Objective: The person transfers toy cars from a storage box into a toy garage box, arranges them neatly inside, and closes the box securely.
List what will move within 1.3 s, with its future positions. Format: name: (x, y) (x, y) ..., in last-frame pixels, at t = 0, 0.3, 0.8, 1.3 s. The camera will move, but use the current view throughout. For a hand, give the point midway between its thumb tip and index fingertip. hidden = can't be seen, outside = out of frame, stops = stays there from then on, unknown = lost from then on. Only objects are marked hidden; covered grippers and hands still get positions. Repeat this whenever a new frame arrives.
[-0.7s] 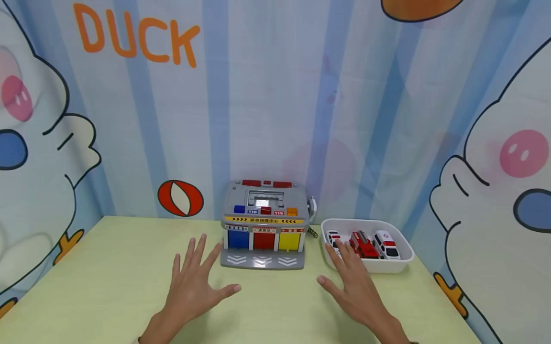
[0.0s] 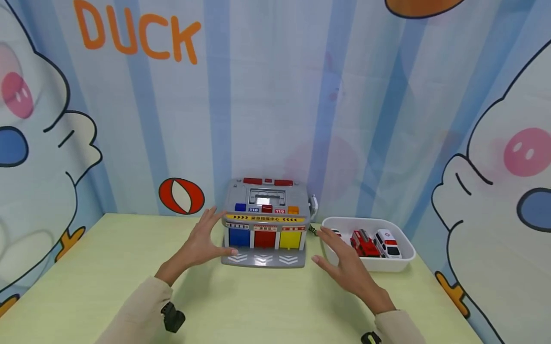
left hand: (235, 226) (237, 216) (246, 208) (251, 205)
right hand: (311, 239) (306, 226) (298, 214) (296, 212)

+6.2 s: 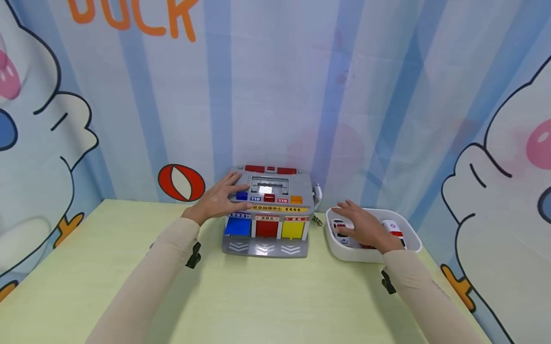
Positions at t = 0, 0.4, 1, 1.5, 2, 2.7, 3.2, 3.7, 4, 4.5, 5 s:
right hand: (328, 216) (330, 224) (329, 229) stops

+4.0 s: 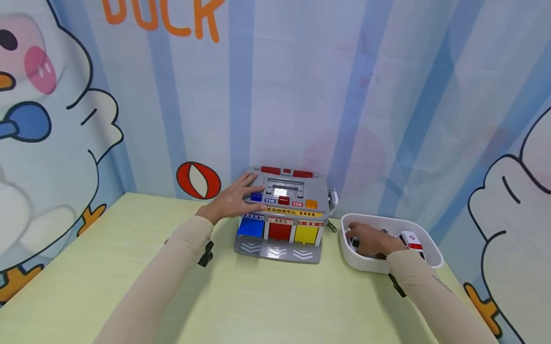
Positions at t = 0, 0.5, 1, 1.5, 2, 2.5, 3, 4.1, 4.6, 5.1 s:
white toy police car: (354, 241) (355, 240) (360, 236) (363, 232) (360, 239) (356, 251) (345, 261) (310, 268) (295, 267) (280, 264)
right hand: (342, 240) (344, 241) (345, 238) (347, 233) (344, 241) (341, 255) (331, 266) (300, 272) (286, 272) (272, 268)

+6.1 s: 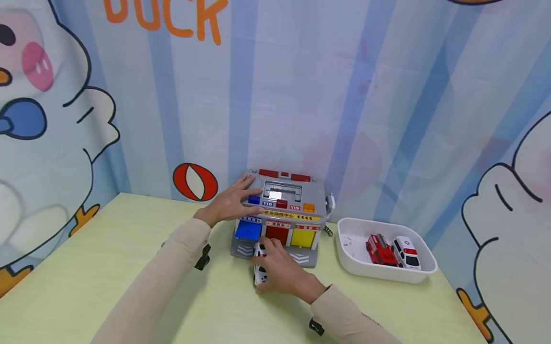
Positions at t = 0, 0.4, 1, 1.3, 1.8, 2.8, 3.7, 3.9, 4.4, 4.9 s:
white toy police car: (260, 265) (253, 263) (248, 260) (245, 260) (245, 258) (244, 251) (246, 245) stops
right hand: (253, 269) (246, 266) (240, 263) (237, 261) (237, 258) (240, 247) (245, 253) (245, 254) (245, 257) (244, 260)

